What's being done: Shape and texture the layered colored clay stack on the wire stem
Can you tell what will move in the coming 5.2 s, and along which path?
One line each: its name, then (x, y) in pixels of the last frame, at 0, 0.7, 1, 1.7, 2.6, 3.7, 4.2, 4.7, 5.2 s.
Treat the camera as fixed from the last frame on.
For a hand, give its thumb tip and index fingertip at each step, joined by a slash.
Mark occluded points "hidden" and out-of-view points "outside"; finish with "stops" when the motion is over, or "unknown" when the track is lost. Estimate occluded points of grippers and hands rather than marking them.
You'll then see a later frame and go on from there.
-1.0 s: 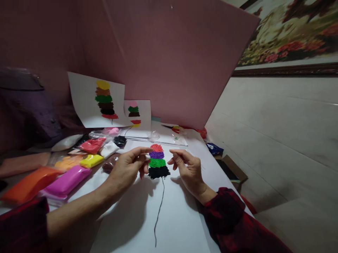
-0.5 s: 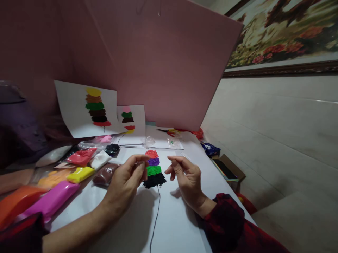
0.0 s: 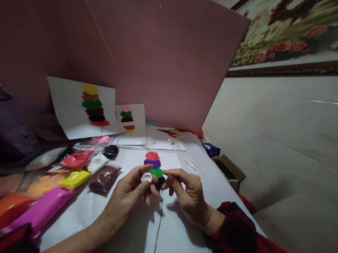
small white clay piece: (147, 178) (152, 177) (153, 183) (151, 184) (152, 186) (153, 185) (155, 184) (154, 187) (151, 183)
left hand: (154, 178)/(154, 168) (153, 174)/(156, 171) (159, 183)/(156, 183) (158, 181)/(157, 188) (157, 183)/(154, 181) (159, 184)/(155, 184) (160, 188)/(157, 182) (158, 181)/(155, 184) (159, 183)/(156, 180)
right hand: (169, 178)/(162, 174) (162, 183)/(155, 182) (160, 187)/(156, 189) (161, 188)/(155, 185) (156, 190)/(155, 192) (159, 187)/(157, 188) (161, 182)/(160, 187) (160, 188)/(158, 191) (166, 182)/(159, 182)

